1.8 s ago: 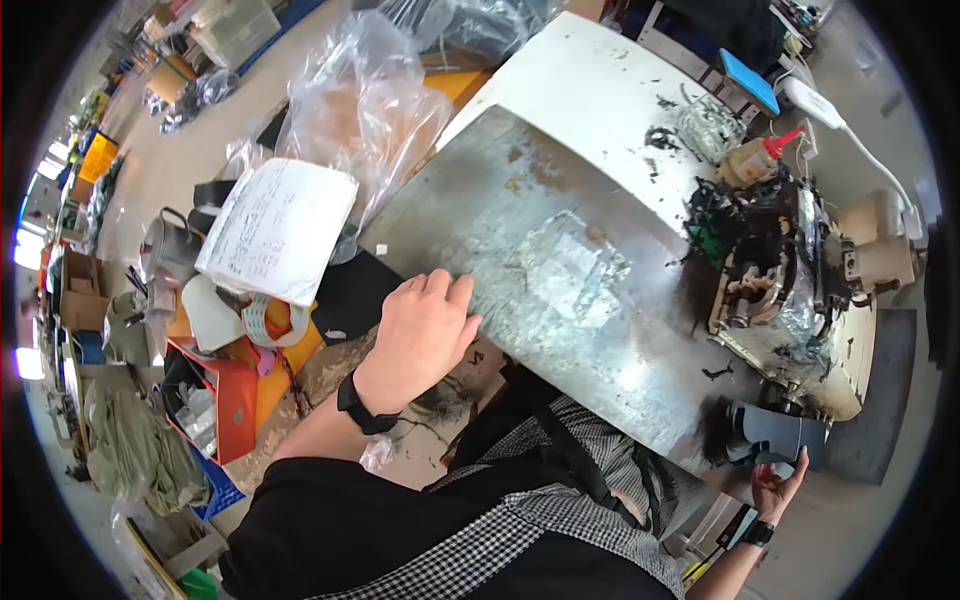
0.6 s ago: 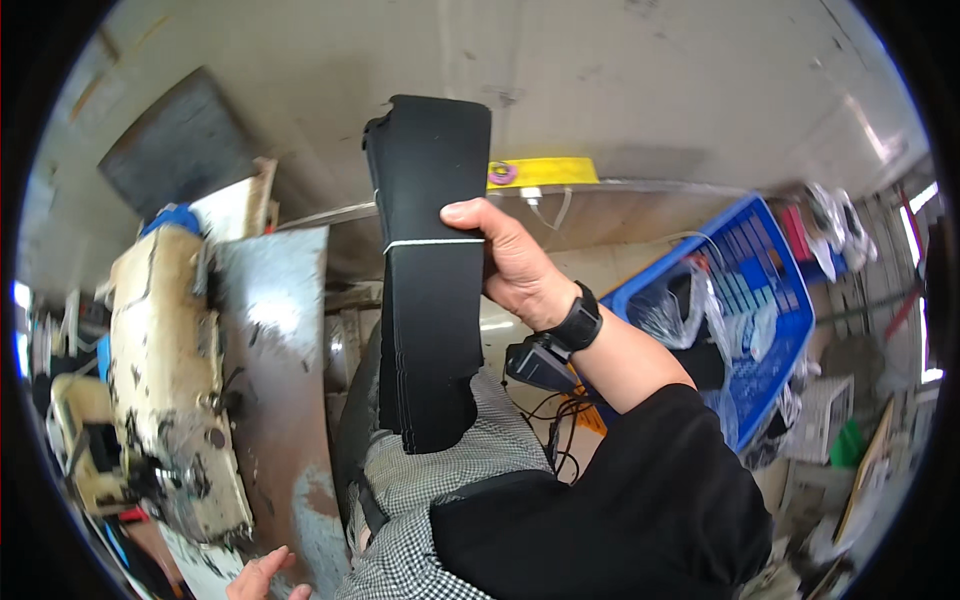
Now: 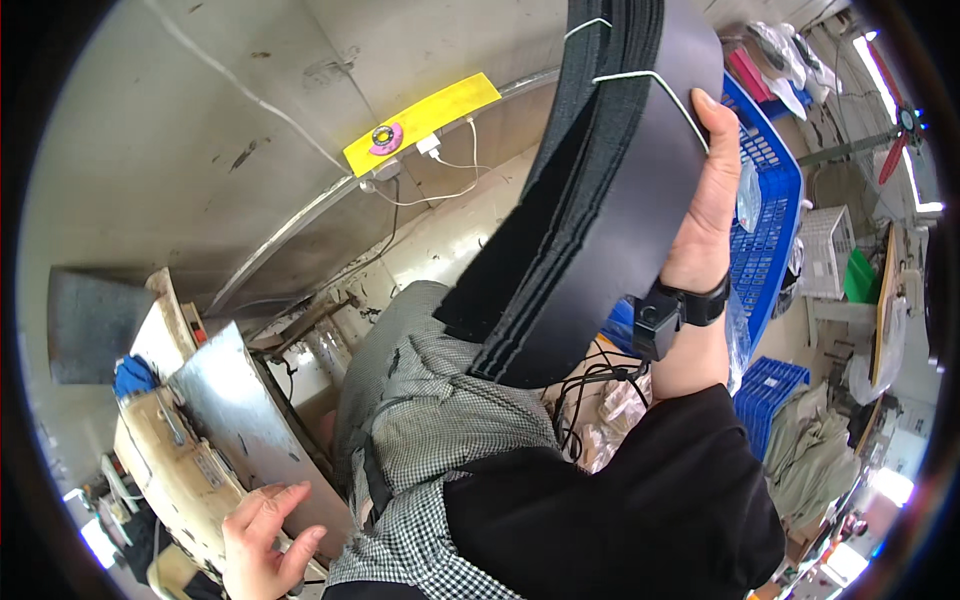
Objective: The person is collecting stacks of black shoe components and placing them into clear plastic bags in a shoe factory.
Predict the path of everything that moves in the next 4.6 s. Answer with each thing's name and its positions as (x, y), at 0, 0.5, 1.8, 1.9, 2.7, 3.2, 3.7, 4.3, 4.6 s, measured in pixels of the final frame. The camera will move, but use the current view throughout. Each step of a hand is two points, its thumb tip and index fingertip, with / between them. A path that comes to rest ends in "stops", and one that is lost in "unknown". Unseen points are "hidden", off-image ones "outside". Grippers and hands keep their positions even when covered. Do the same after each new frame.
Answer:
banded stack of black shoe components: (607, 180) (708, 189) (737, 465) (743, 465) (729, 362) (695, 320) (674, 255) stops
clear plastic bag of black component bundles: (653, 223) (653, 223) (653, 223) (653, 223) (653, 223) (706, 239) (714, 245) (680, 270) (683, 265)
left hand: (323, 538)/(300, 496) (325, 367)/(334, 309) (388, 207)/(421, 187) (409, 201)/(442, 181) (596, 286)/(637, 241) (679, 229)/(672, 241) (689, 217)/(680, 229) (708, 159)/(696, 142) (714, 131)/(706, 127)
right hand: (701, 92)/(644, 80) (772, 181)/(747, 153) (788, 501)/(770, 478) (790, 496)/(772, 472) (748, 327)/(723, 331) (707, 277)/(687, 289) (705, 320)/(723, 307) (739, 322)/(736, 328) (744, 319)/(738, 328)

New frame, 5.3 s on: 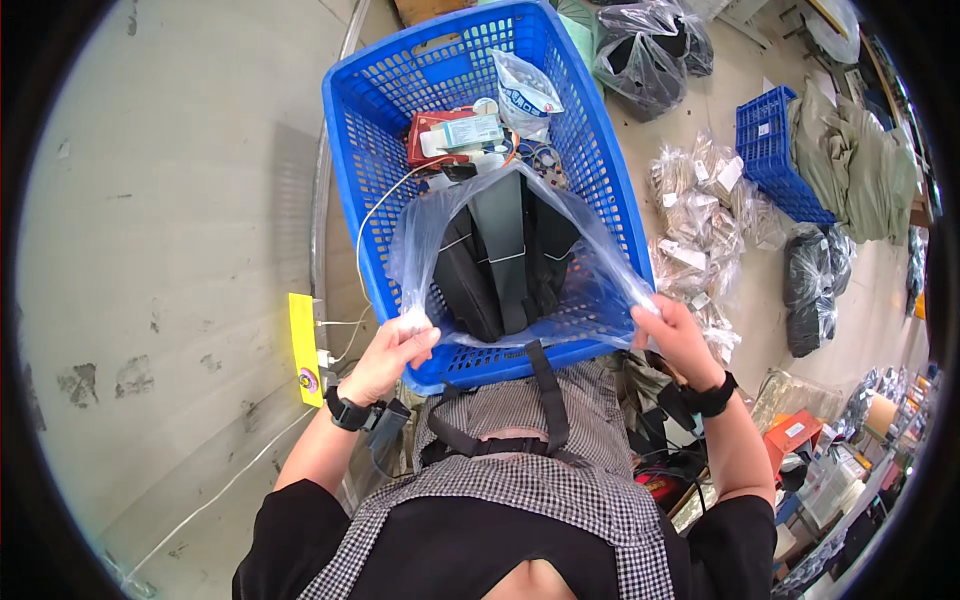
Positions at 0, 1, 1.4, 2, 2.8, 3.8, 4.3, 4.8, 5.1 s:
banded stack of black shoe components: (507, 255) (517, 205) (528, 219) (744, 323) hidden hidden hidden hidden hidden
clear plastic bag of black component bundles: (510, 267) (499, 242) (495, 257) (681, 363) (844, 293) (785, 172) (729, 101) (710, 111) (715, 106)
left hand: (438, 335)/(433, 349) (413, 413)/(408, 372) (384, 437)/(374, 410) (380, 302)/(388, 280) (570, 262)/(561, 237) (657, 169)/(635, 156) (629, 104)/(606, 102) (646, 60)/(628, 66) (666, 53)/(645, 53)
right hand: (634, 313)/(639, 322) (499, 311)/(505, 307) (555, 343)/(571, 325) unknown

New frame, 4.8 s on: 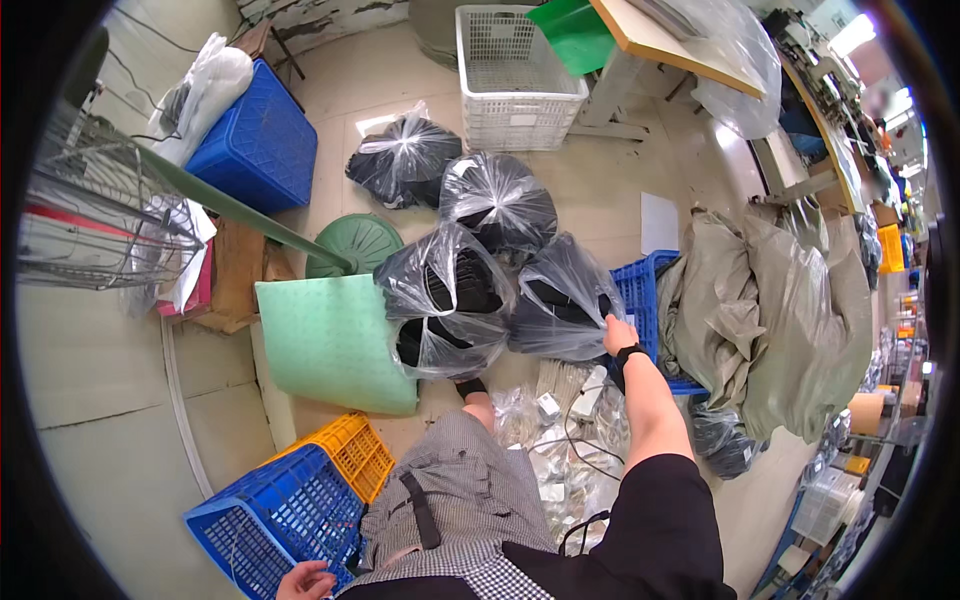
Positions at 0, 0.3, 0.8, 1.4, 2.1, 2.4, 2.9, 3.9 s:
left hand: (325, 583)/(324, 567) (333, 585)/(326, 569) outside outside (518, 567)/(527, 556) (529, 583)/(538, 579) outside/(556, 599) outside
right hand: (608, 336)/(608, 326) (611, 347)/(610, 342) (529, 428)/(527, 421) (353, 564)/(351, 567) outside outside outside outside

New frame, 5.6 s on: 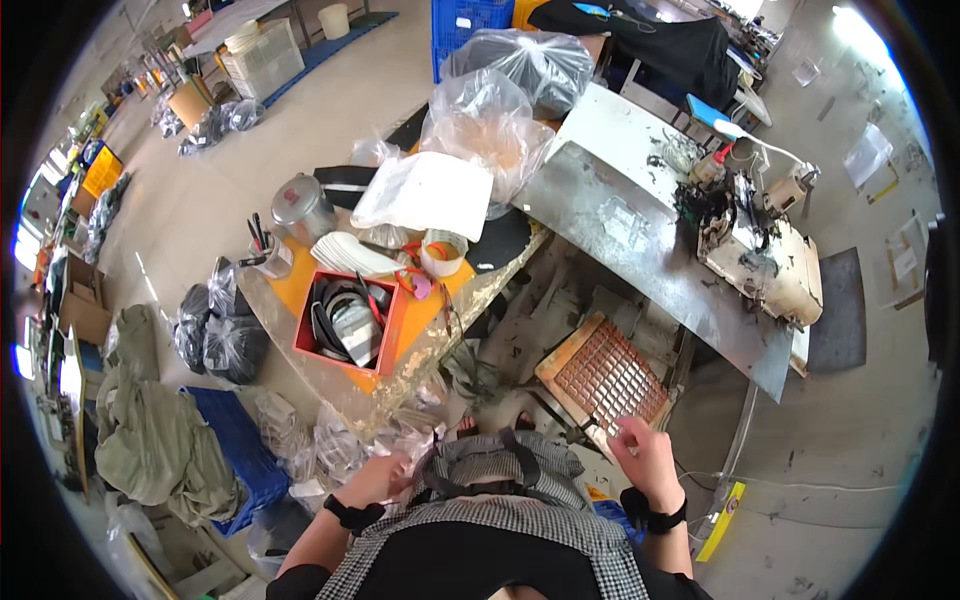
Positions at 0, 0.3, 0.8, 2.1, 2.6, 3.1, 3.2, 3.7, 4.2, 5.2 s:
left hand: (412, 483)/(410, 463) (435, 470)/(428, 450) (482, 485)/(468, 469) (468, 483)/(456, 467) (473, 454)/(467, 436) (523, 384)/(517, 373) (516, 386)/(512, 374) (437, 374)/(436, 361) (426, 382)/(425, 369) (439, 371)/(443, 358)
right hand: (614, 441)/(621, 424) (634, 427)/(638, 410) (650, 385)/(647, 367) (625, 408)/(622, 388) (636, 414)/(637, 396) (655, 408)/(657, 392) (655, 400)/(657, 383) (612, 361)/(613, 343) (582, 384)/(586, 362) (663, 386)/(666, 369)

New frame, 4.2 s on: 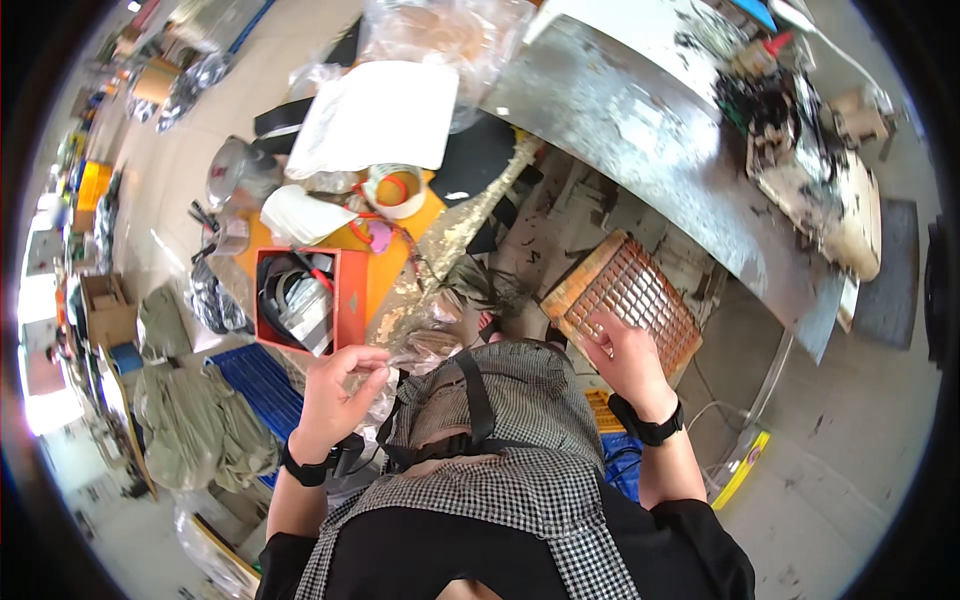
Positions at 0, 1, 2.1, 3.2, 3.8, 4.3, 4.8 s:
left hand: (384, 376)/(383, 359) (396, 361)/(402, 343) (247, 204)/(249, 169) outside outside outside outside
right hand: (590, 346)/(596, 318) (685, 385)/(694, 360) unknown

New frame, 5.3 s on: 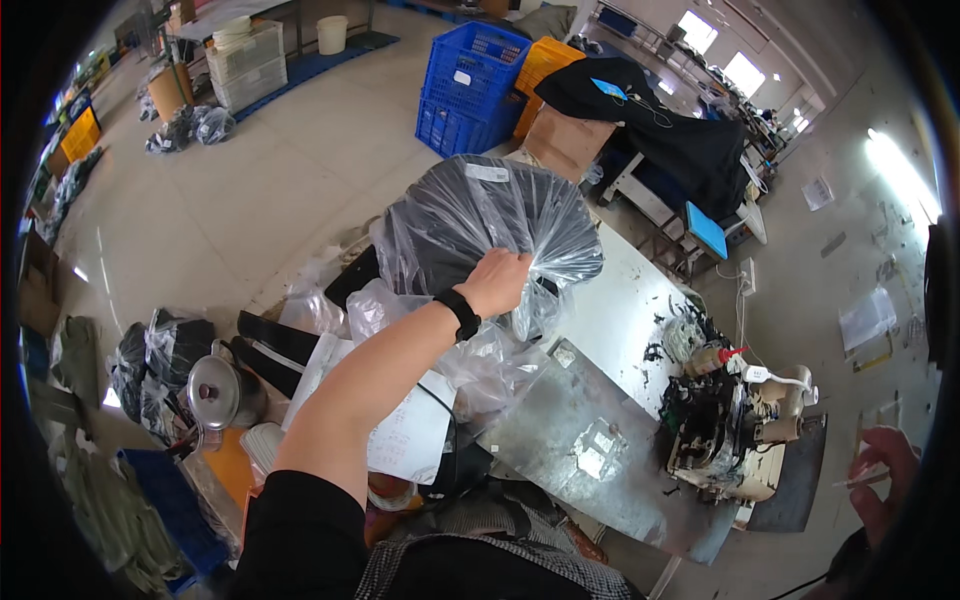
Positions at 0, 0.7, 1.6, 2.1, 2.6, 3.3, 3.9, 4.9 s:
large labelled plastic bag of black components: (492, 237) (500, 229) (508, 225) (465, 239) (480, 241) (505, 251) (548, 257) (500, 240)
left hand: (512, 281)/(519, 270) (505, 269)/(510, 257) (524, 282)/(515, 284) (545, 264)/(536, 263) (605, 307)/(594, 308) (492, 291)/(479, 289) (456, 218)/(419, 213) (370, 228)/(359, 237)
right hand: (847, 491)/(871, 432) (516, 288)/(527, 283) (529, 278)/(536, 246) (540, 263)/(536, 254) (555, 260)/(556, 253) (705, 252)/(690, 254) (706, 268)/(707, 235) (625, 273)/(610, 302)

